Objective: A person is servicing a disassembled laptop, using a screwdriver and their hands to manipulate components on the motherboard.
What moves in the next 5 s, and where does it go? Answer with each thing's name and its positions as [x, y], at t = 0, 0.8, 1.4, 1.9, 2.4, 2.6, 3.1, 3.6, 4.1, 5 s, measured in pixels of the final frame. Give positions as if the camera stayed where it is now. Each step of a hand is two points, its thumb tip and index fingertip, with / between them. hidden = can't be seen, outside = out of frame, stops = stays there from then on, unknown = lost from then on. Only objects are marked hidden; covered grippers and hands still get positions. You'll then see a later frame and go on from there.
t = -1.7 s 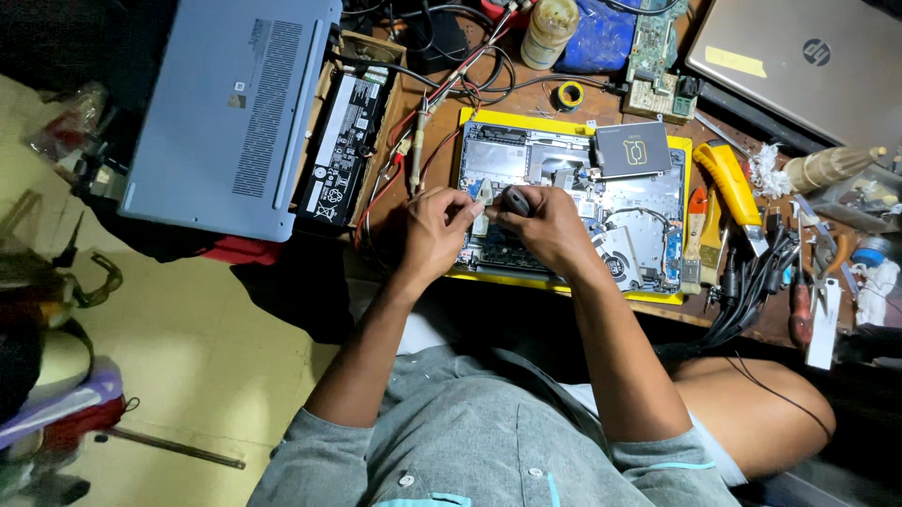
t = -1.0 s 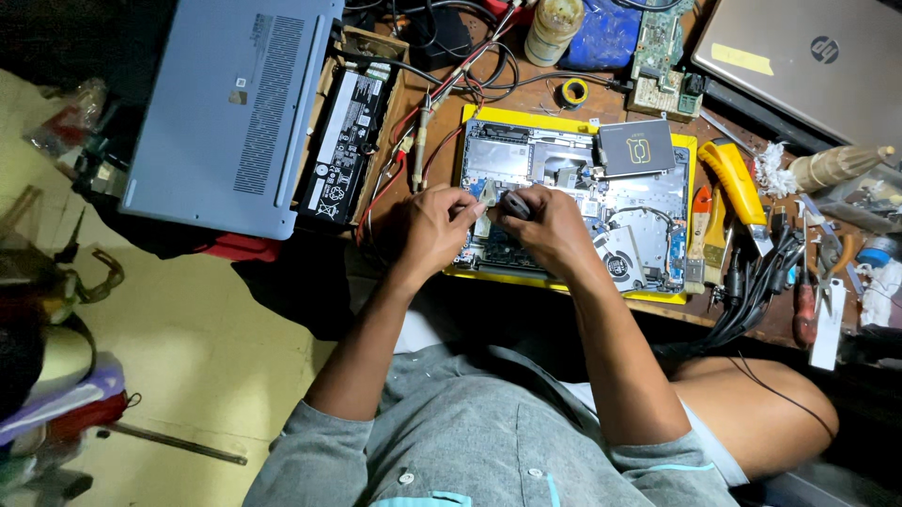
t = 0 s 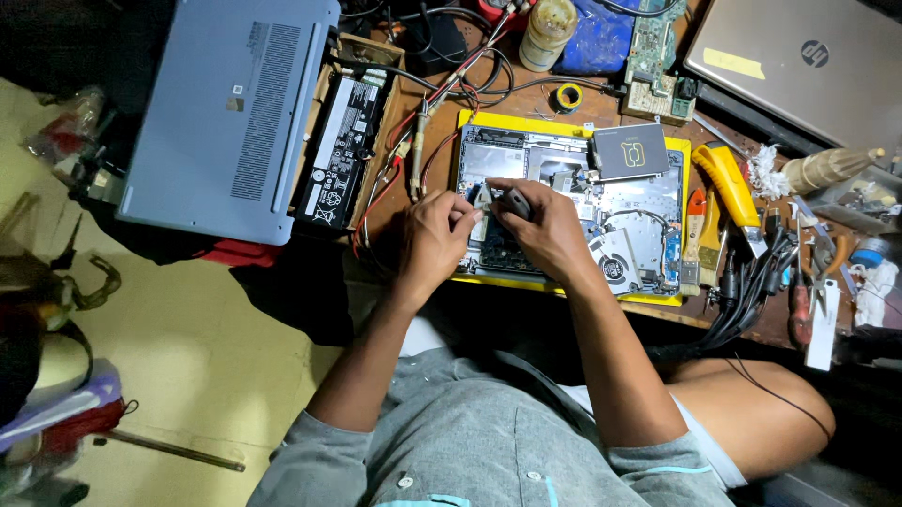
dark-handled screwdriver: [513, 203] [514, 204] [551, 164] [531, 161] [518, 164] [527, 165] [541, 167] [542, 170] [542, 171] [523, 163]
left hand: [477, 214]/[469, 214] [479, 218]/[484, 200] [452, 211]/[479, 201] [441, 213]/[474, 202] [439, 219]/[478, 211] [442, 219]/[482, 208] [461, 217]/[478, 201] [486, 196]/[485, 192] [485, 197]/[481, 196] [471, 209]/[476, 191]
right hand: [496, 213]/[487, 182] [495, 215]/[490, 206] [532, 172]/[526, 173] [525, 157]/[524, 151] [506, 159]/[505, 155] [518, 158]/[516, 160] [536, 154]/[529, 162] [534, 160]/[529, 167] [534, 162]/[527, 167] [509, 161]/[510, 164]

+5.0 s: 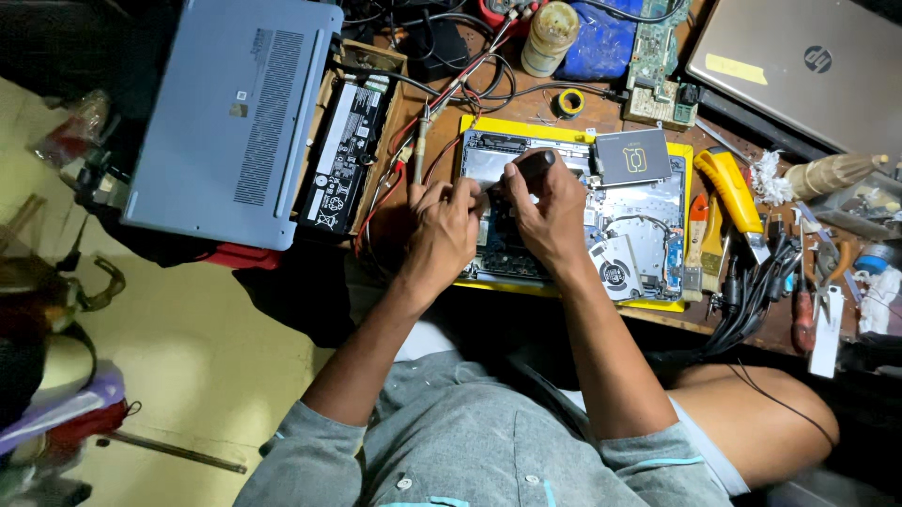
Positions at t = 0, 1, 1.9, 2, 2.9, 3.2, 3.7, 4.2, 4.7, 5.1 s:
left hand: [474, 213]/[480, 195] [484, 209]/[478, 200] [464, 188]/[470, 193] [449, 188]/[472, 186] [467, 199]/[468, 208] [463, 206]/[472, 205] [460, 226]/[464, 207] [464, 217]/[468, 212] [453, 192]/[455, 183] [454, 193]/[461, 179]
right hand: [513, 165]/[514, 168] [477, 173]/[513, 184] [479, 152]/[526, 194] [478, 171]/[503, 151] [474, 155]/[525, 192] [476, 155]/[525, 184] [476, 159]/[507, 155] [474, 151]/[511, 165] [494, 160]/[536, 195] [486, 161]/[521, 180]

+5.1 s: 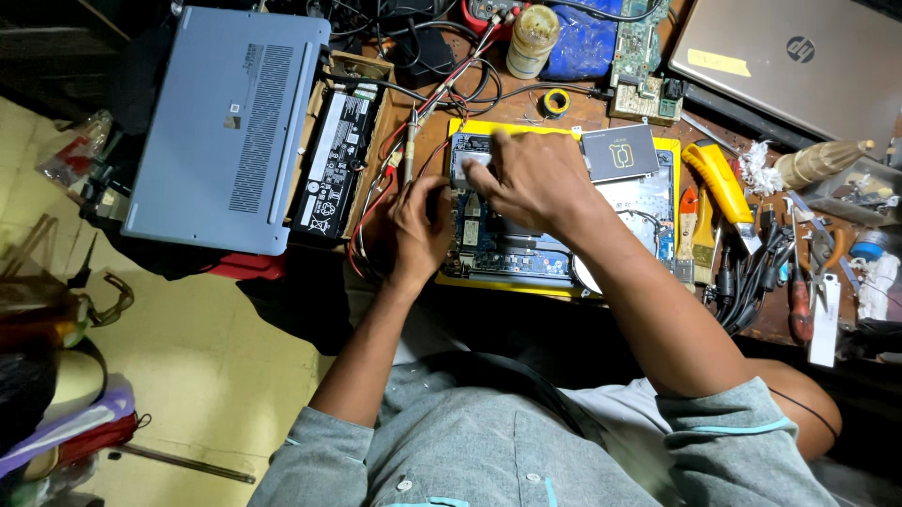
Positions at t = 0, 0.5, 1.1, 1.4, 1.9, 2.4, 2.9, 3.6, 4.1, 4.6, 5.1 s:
dark-handled screwdriver: hidden [483, 183] [694, 188] [712, 207] [703, 205] stops
right hand: [466, 161]/[504, 179] [478, 199]/[491, 166] [677, 176]/[692, 167] [705, 207]/[738, 189] [472, 192]/[470, 183] [461, 193]/[458, 185] [458, 194]/[457, 189] [456, 187]/[460, 191] [457, 189]/[459, 189] [466, 196]/[455, 188] [465, 200]/[455, 192]

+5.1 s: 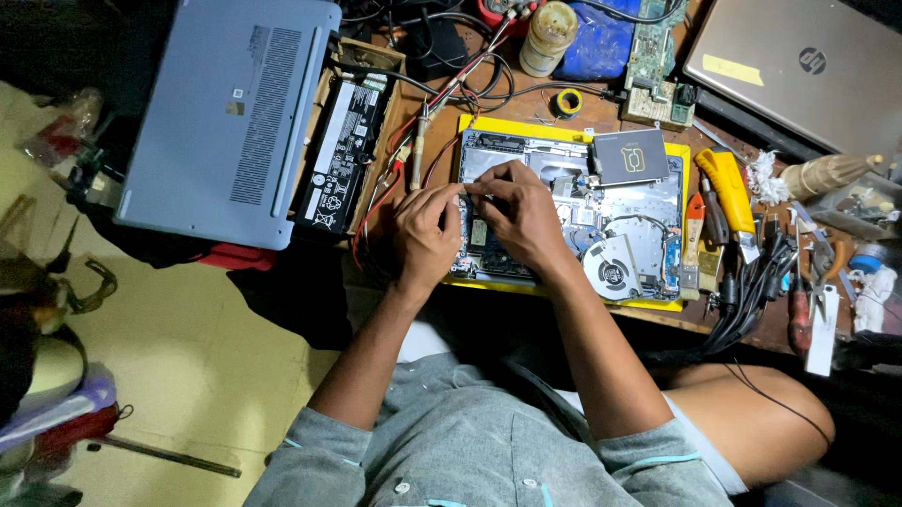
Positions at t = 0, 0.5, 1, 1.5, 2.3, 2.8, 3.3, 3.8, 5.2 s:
left hand: [448, 199]/[465, 186] [451, 199]/[466, 187] [450, 197]/[466, 186] [456, 201]/[471, 188] [447, 199]/[465, 188] [448, 196]/[462, 186] [446, 196]/[465, 187] [445, 197]/[464, 181] [457, 248]/[454, 234]
right hand: [477, 201]/[467, 192] [475, 199]/[469, 191] [474, 192]/[468, 187] [477, 193]/[471, 190] [476, 190]/[472, 188] [476, 190]/[471, 189] [481, 195]/[475, 192] [481, 189]/[468, 184] [484, 291]/[477, 242]

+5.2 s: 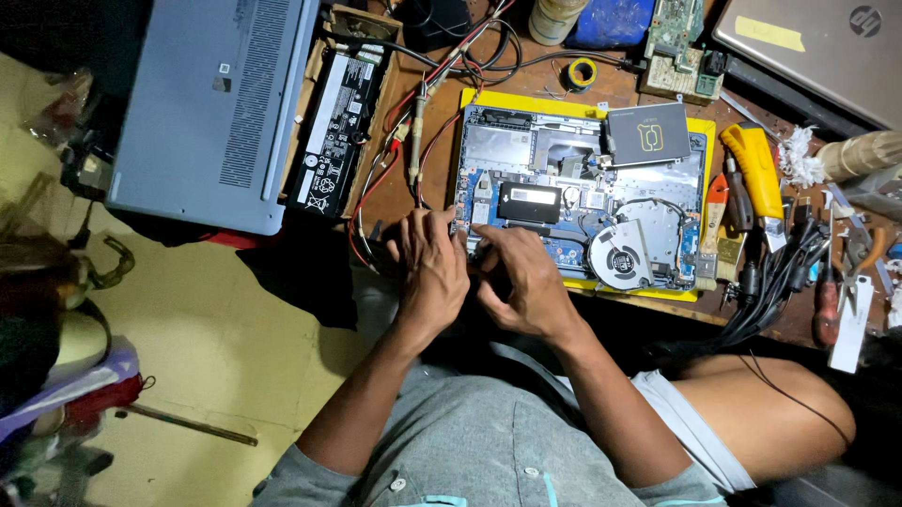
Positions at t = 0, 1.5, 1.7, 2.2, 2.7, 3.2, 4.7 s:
laptop cooling fan: [620, 255] [620, 255] [620, 255] [620, 255] [622, 256] [694, 262] [660, 236]
left hand: [455, 233]/[452, 219] [458, 298]/[482, 280] [458, 299]/[483, 280] [489, 287]/[485, 264] [568, 273]/[577, 267] [605, 262]/[614, 253] [666, 221]/[656, 212]
right hand: [483, 280]/[475, 229] [535, 293]/[532, 266] [526, 292]/[526, 263] [527, 291]/[525, 267] [588, 284]/[649, 245] [675, 280]/[731, 256] [767, 286]/[730, 259]

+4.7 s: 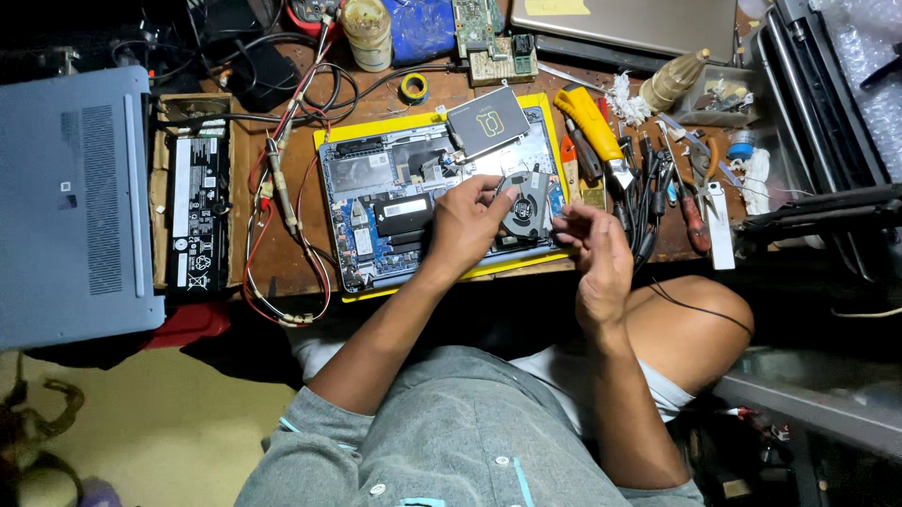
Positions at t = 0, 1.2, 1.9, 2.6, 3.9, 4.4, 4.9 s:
laptop cooling fan: [524, 206] [543, 221] [535, 244] [542, 213] [518, 208] stops
left hand: [513, 192]/[508, 187] [528, 212]/[523, 209] [536, 252]/[515, 260] [543, 221]/[527, 229] [504, 189]/[505, 182] [523, 228]/[519, 200] [516, 224]/[519, 198]
right hand: [605, 221]/[577, 207] [562, 247]/[562, 240] [557, 252]/[556, 242] [549, 256]/[551, 244] [562, 230]/[560, 216] [545, 250]/[537, 227] [538, 250]/[535, 225]

